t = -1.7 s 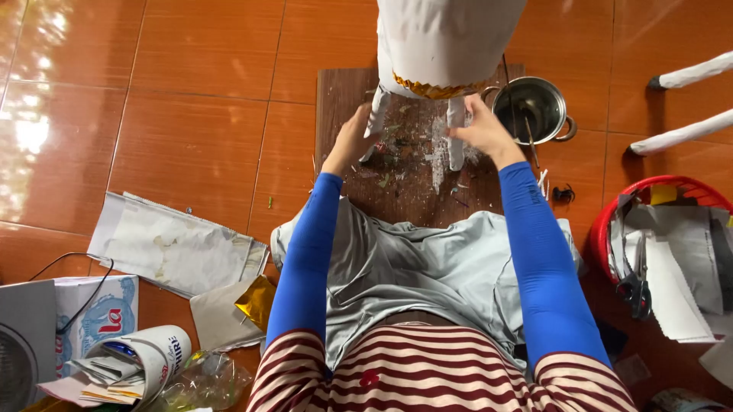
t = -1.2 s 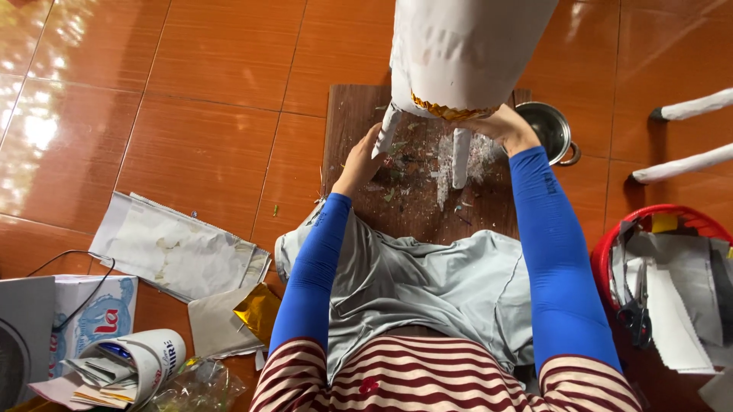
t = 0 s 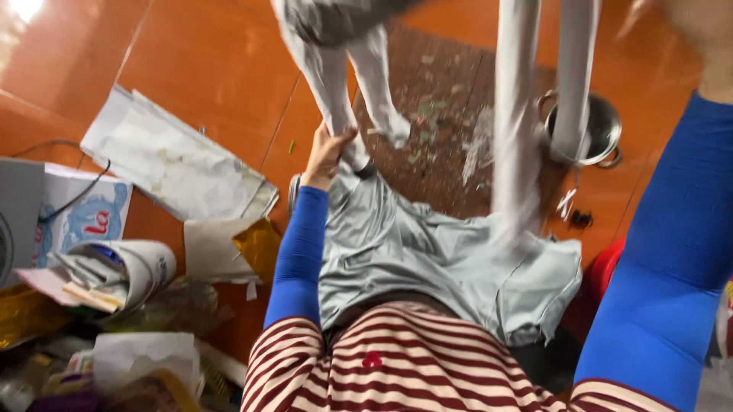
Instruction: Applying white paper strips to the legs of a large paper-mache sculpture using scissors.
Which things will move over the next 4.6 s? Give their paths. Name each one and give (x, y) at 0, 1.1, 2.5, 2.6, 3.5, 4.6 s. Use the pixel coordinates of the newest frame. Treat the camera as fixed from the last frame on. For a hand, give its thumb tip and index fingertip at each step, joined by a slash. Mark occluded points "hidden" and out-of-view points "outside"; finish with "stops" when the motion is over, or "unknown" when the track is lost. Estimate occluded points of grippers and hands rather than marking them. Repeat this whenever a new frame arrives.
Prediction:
white paper-mache horse sculpture: (395, 17) (301, 86) (331, 121) (335, 122) (372, 112) (459, 28)
left hand: (355, 129)/(350, 116) (372, 179)/(361, 112) (389, 232)/(400, 217) (395, 238)/(402, 217) (376, 3)/outside (327, 39)/(301, 20)
right hand: (597, 126)/(595, 55) (422, 200)/(415, 144) (484, 318)/(485, 248) (483, 313)/(490, 249) (507, 183)/(459, 146) (494, 83)/(509, 61)

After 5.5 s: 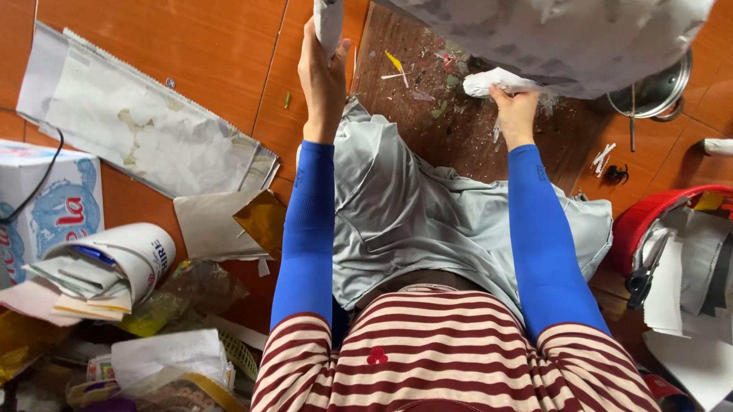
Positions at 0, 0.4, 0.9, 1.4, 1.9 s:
white paper-mache horse sculpture: (538, 34) (540, 54) (490, 47) (515, 14) outside
left hand: (346, 38)/(322, 15) (392, 73)/(372, 44) (381, 89)/(349, 52) (388, 185)/(392, 166) (408, 220)/(411, 210)
right hand: (490, 86)/(501, 76) (515, 105)/(528, 89) (515, 112)/(531, 95) (463, 107)/(457, 113) (356, 62)/(380, 14)

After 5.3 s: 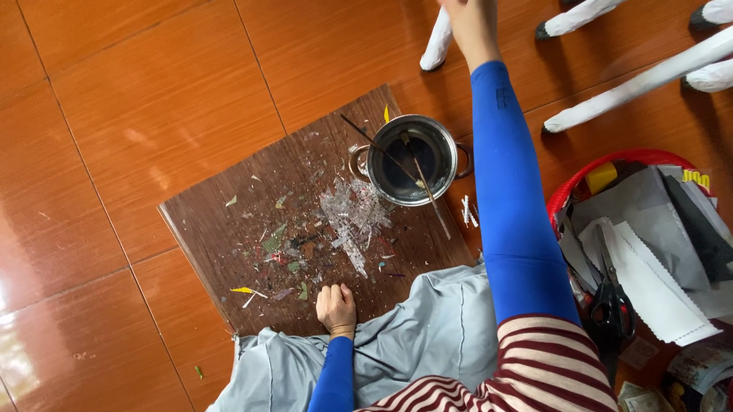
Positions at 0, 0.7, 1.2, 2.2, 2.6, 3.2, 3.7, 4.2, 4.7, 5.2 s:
white paper strip with zigzag edge: hidden hidden hidden (644, 278) (678, 281) (367, 400) (320, 359) (340, 399) (338, 396) (321, 385)
white paper strip with zigzag edge: hidden hidden hidden hidden hidden hidden (390, 355) (609, 271) (549, 357) (549, 357)
left hand: (343, 282)/(341, 294) (348, 296)/(344, 295) (381, 369)/(380, 356) outside outside (376, 407)/(344, 371) (306, 363)/(313, 352) (329, 407)/(339, 396) outside/(334, 393) outside
right hand: (439, 5)/outside outside/(376, 406) outside (666, 311)/(652, 316) (729, 318)/(726, 312) (386, 411)/(393, 409) (417, 330)/(415, 326) (612, 263)/(652, 253) (344, 363)/(343, 351) (373, 350)/(376, 341)

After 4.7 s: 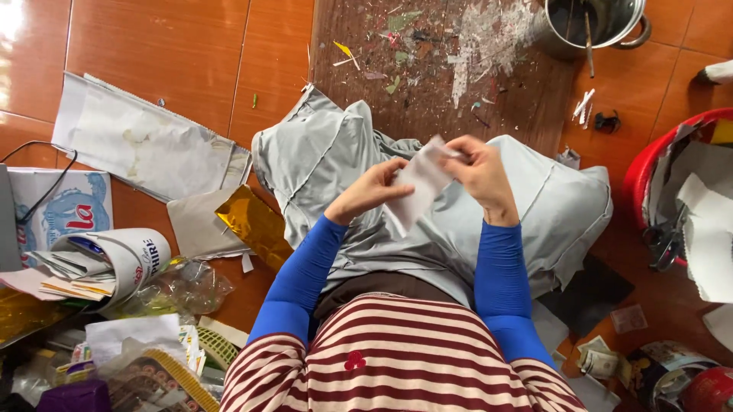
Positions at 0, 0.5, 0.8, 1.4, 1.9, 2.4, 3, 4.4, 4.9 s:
white paper strip with zigzag edge: (419, 183) (421, 157) (426, 176) (411, 206) (422, 177) (423, 178) (422, 181) (467, 137) (489, 130)
left hand: (410, 191)/(417, 179) (355, 159)/(359, 153) (339, 186)/(351, 182) (417, 206)/(431, 198) (432, 177)/(438, 171) (432, 167)/(440, 174) (427, 166)/(435, 177) (433, 160)/(442, 176) (409, 172)/(416, 179)
right hand: (442, 159)/(443, 151) (484, 156)/(492, 150) (495, 167)/(492, 160) (459, 170)/(451, 166) (433, 150)/(431, 148) (434, 149)/(432, 148) (434, 149)/(433, 151) (447, 138)/(442, 142) (469, 127)/(463, 130)

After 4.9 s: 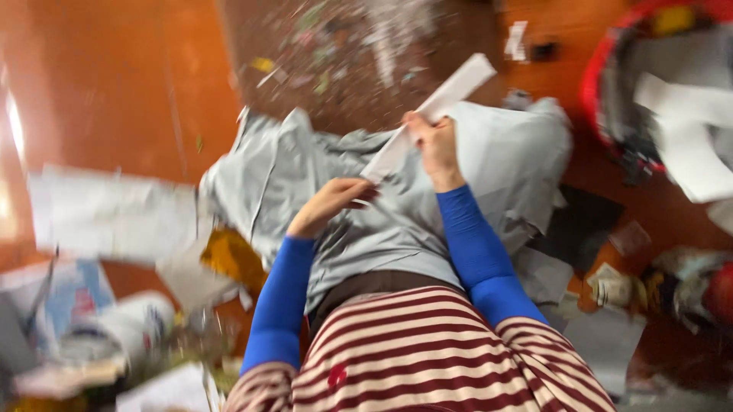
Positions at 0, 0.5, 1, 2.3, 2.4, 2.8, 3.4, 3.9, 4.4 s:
black-handled pinking scissors: (637, 158) (637, 158) (637, 158) (456, 204) (410, 229) (371, 234) (367, 225) (370, 217) (368, 222)
white paper strip with zigzag edge: (426, 117) (449, 110) (396, 135) (254, 63) (249, 63) (259, 75) (290, 88) (296, 98) (300, 97)
left hand: (362, 181)/(374, 184) (374, 157)/(377, 158) (371, 157)/(374, 165) (283, 95)/(295, 69) (276, 94)/(290, 69) (281, 100)/(300, 79) (312, 121)/(328, 117) (313, 127)/(328, 126) (322, 128)/(336, 130)
right hand: (406, 120)/(401, 124) (428, 109)/(422, 112) (492, 92)/(485, 94) (459, 256)/(440, 202) (421, 273)/(395, 226) (398, 282)/(351, 232) (387, 266)/(346, 223) (393, 258)/(349, 213) (377, 260)/(348, 215)

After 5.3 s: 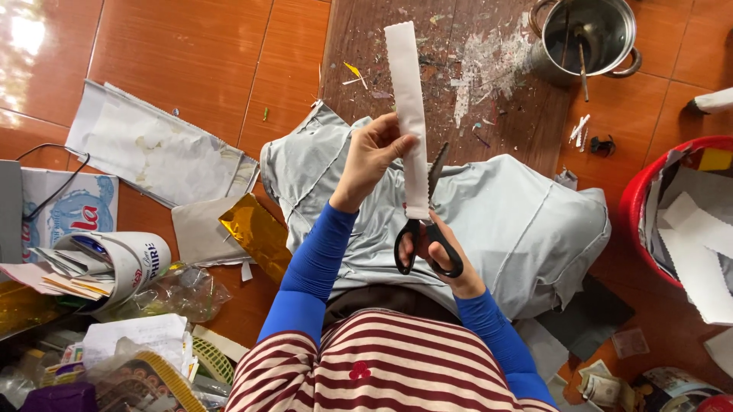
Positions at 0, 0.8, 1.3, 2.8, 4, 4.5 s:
black-handled pinking scissors: (425, 217) (431, 218) (426, 211) (430, 210) (502, 154) (499, 128)
white paper strip with zigzag edge: (409, 120) (418, 144) (416, 153) (422, 199) (432, 199) (448, 174)
left hand: (410, 138)/(413, 116) (418, 161)/(422, 136) (413, 148)/(415, 125) (415, 159)/(420, 147) (425, 160)/(424, 162) (452, 194)/(450, 163)
right hand: (438, 246)/(405, 212) (439, 240)/(409, 208) (438, 249)/(404, 207) (440, 244)/(405, 209) (450, 200)/(481, 145) (457, 174)/(486, 120)

